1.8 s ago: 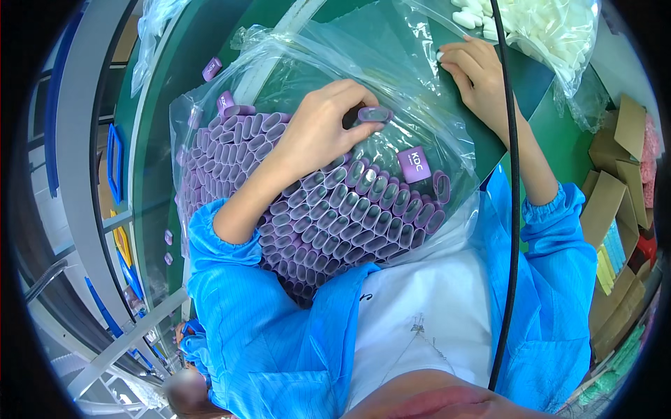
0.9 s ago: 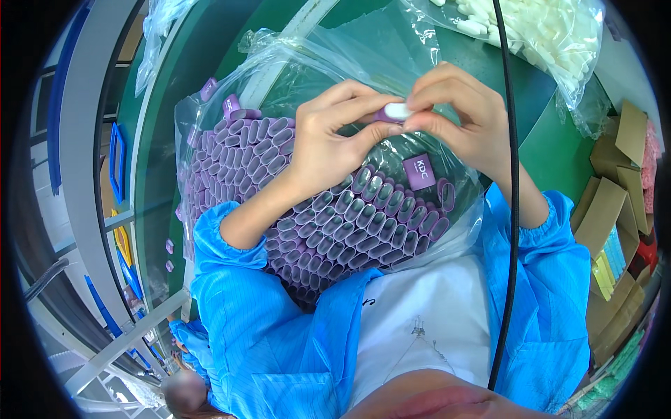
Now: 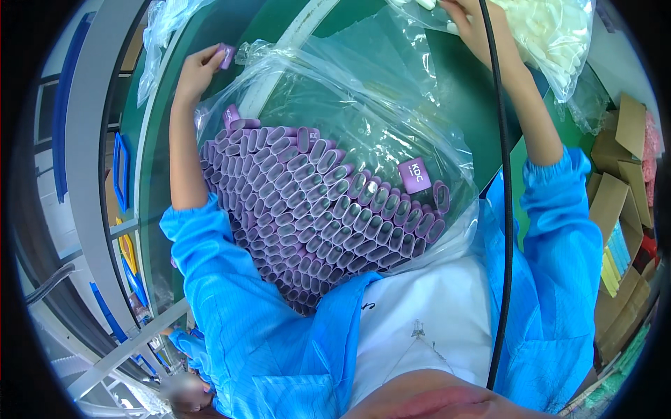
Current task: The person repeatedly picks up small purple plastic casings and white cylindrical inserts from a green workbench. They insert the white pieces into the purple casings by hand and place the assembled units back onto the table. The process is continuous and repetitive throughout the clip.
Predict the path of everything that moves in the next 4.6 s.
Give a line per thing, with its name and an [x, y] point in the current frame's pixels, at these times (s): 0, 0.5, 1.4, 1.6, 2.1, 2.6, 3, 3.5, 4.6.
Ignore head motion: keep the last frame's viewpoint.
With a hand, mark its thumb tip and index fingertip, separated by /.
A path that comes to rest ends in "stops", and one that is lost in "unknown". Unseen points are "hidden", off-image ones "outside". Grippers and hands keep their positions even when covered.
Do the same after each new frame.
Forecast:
purple plastic casing: [224, 57] [169, 198] stops
purple plastic casing: [414, 175] [418, 180] [368, 100] [367, 101] [374, 104] [342, 68] [223, 67] [193, 128] [193, 128]
purple plastic casing: [231, 115] [231, 115] [231, 115] [231, 115] [231, 115] [231, 115] [231, 115] [226, 114] [324, 96]
white plastic insert: hidden hidden [393, 19] [382, 92] [389, 98] [355, 55] hidden hidden hidden
white plastic insert: hidden hidden hidden hidden hidden hidden hidden [428, 18] [343, 93]
left hand: [224, 54]/[224, 46] [415, 191]/[428, 163] [386, 111]/[373, 91] [388, 113]/[382, 89] [395, 122]/[390, 91] [356, 80]/[352, 59] [227, 62]/[218, 61] [238, 110]/[226, 121] [351, 105]/[346, 81]
right hand: [444, 9]/[442, 4] [427, 1]/[427, 2] [404, 30]/[399, 17] [398, 97]/[388, 86] [411, 102]/[401, 94] [406, 88]/[404, 67] [429, 14]/[433, 10] [433, 17]/[427, 11] [362, 97]/[353, 87]

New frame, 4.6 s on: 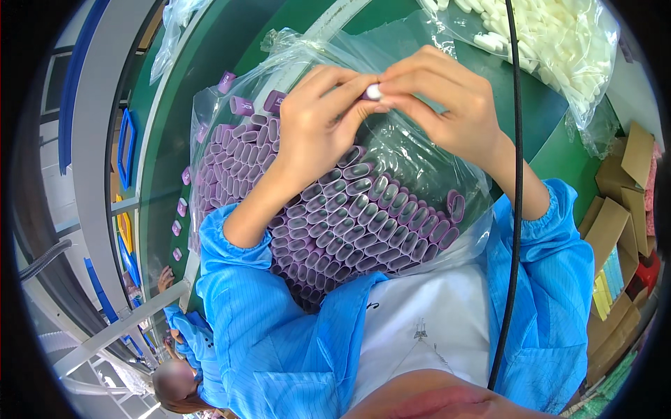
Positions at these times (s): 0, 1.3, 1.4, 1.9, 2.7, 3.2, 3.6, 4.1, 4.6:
purple plastic casing: [366, 93] [382, 105] [369, 88] [243, 62] [226, 84] stops
purple plastic casing: [275, 102] [275, 102] [275, 102] [275, 102] [365, 78] [361, 90] [376, 94] [222, 55] [212, 108]
white plastic insert: [374, 92] [387, 103] [371, 84] hidden hidden hidden hidden hidden hidden
white plastic insert: hidden hidden hidden [479, 41] [416, 28] [377, 79] [385, 85] hidden hidden
left hand: [378, 106]/[376, 80] [369, 101]/[370, 81] [353, 84]/[354, 68] [243, 46]/[232, 39] [371, 91]/[370, 66] [381, 101]/[377, 74] [382, 105]/[382, 76] [230, 48]/[228, 44] [249, 105]/[226, 121]
right hand: [393, 99]/[385, 88] [408, 108]/[409, 88] [419, 91]/[421, 68] [481, 42]/[487, 39] [422, 43]/[425, 36] [393, 82]/[391, 77] [411, 94]/[406, 85] [470, 29]/[474, 21] [468, 30]/[471, 25]

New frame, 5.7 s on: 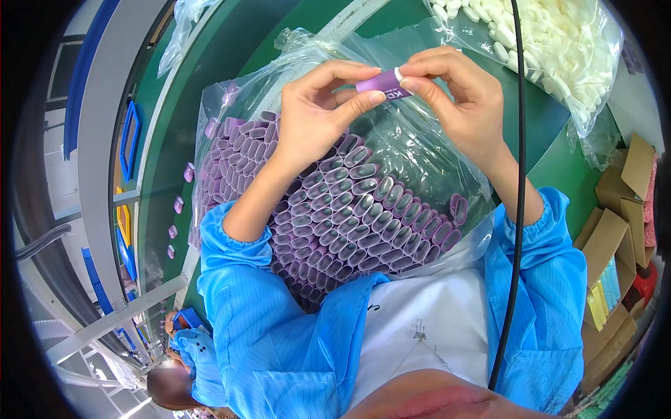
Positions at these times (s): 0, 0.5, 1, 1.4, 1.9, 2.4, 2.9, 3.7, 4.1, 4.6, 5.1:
purple plastic casing: [383, 86] [378, 87] [377, 79] [361, 78] [386, 87] [234, 37] [225, 79] [225, 79] hidden hidden hidden
purple plastic casing: hidden hidden hidden hidden hidden hidden hidden [313, 91] [341, 50] [348, 67] [350, 72]
white plastic insert: [399, 74] [394, 77] [385, 75] [378, 74] hidden hidden hidden hidden hidden hidden hidden
white plastic insert: hidden hidden hidden hidden hidden hidden hidden hidden [395, 16] [339, 62] [345, 68]
left hand: [377, 98]/[373, 71] [371, 97]/[365, 71] [361, 89]/[356, 65] [352, 96]/[342, 66] [395, 91]/[380, 34] [249, 38]/[233, 22] [261, 117]/[269, 99] [301, 102]/[314, 81] [345, 61]/[339, 49] [348, 78]/[340, 59] [349, 82]/[346, 63]
right hand: [406, 83]/[405, 72] [412, 94]/[403, 79] [412, 92]/[400, 70] [392, 98]/[393, 80] [424, 105]/[411, 85] [477, 29]/[478, 23] [501, 39]/[501, 35] [495, 35]/[490, 18] [386, 22]/[389, 16] [353, 61]/[342, 53] [359, 67]/[348, 62]

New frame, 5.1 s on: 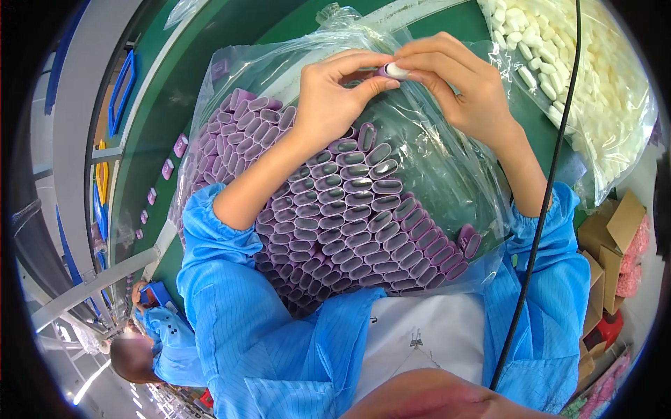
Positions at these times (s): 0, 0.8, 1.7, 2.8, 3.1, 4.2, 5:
purple plastic casing: [389, 71] [388, 77] [391, 71] [254, 79] [220, 87] stops
purple plastic casing: hidden hidden hidden [300, 113] [301, 109] [389, 72] [403, 80]
left hand: [390, 84]/[394, 62] [394, 85]/[396, 64] [389, 82]/[395, 58] [307, 50]/[304, 31] [321, 131]/[318, 105] [377, 85]/[383, 52] [376, 83]/[384, 49]
right hand: [412, 73]/[404, 65] [407, 80]/[411, 73] [411, 82]/[403, 66] [532, 76]/[539, 75] [522, 65]/[533, 66] [427, 75]/[419, 62] [433, 79]/[425, 64]

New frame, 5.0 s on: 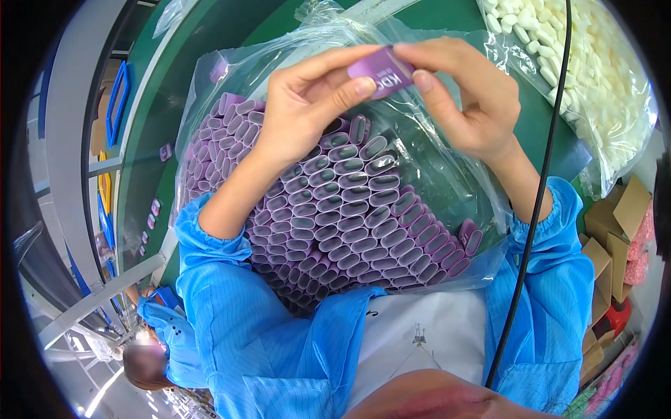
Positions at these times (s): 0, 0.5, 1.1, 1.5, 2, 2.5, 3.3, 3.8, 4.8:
purple plastic casing: [380, 73] [262, 29] [248, 42] stops
purple plastic casing: hidden [324, 111] [325, 108] [353, 63] [369, 61] [368, 62] [268, 5] [268, 30] [268, 30]
purple plastic casing: hidden [383, 119] [383, 119] [383, 119] [383, 119] [383, 119] [383, 119] [383, 119] [385, 68]
white plastic insert: hidden hidden [507, 27] [403, 41] [395, 53] [392, 56] hidden hidden hidden
white plastic insert: hidden hidden hidden hidden hidden hidden hidden [510, 28] [397, 58]
left hand: [360, 77]/[366, 40] [257, 26]/[252, 16] [330, 123]/[328, 97] [340, 65]/[338, 40] [352, 71]/[355, 44] [347, 70]/[355, 44] [257, 8]/[260, 4] [358, 80]/[347, 63] [382, 78]/[383, 53]
right hand: [419, 69]/[408, 53] [514, 24]/[506, 11] [505, 17]/[510, 9] [414, 51]/[407, 37] [404, 65]/[403, 49] [408, 74]/[402, 57] [496, 16]/[497, 8] [517, 33]/[512, 23] [412, 68]/[408, 56]

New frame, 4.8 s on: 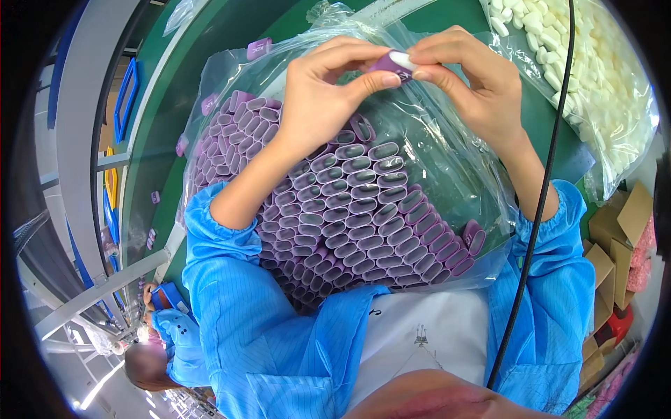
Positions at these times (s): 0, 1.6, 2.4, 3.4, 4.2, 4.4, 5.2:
purple plastic casing: [391, 69] [272, 35] [272, 35] [272, 35] hidden hidden hidden
purple plastic casing: [362, 129] [362, 129] [382, 81] [395, 92] [306, 4] [291, 19] [275, 34]
purple plastic casing: hidden hidden hidden hidden [321, 115] [321, 115] [371, 71]
white plastic insert: hidden hidden hidden hidden [505, 10] [500, 7] [456, 23]
left hand: [388, 80]/[390, 55] [348, 118]/[376, 107] [376, 95]/[387, 71] [376, 105]/[390, 78] [291, 5]/outside [285, 14]/outside [375, 68]/[372, 43]
right hand: [417, 69]/[414, 58] [502, 28]/[509, 27] [411, 85]/[409, 79] [417, 95]/[415, 82] [501, 11]/[504, 5] [491, 6]/[501, 6] [459, 29]/[461, 24]

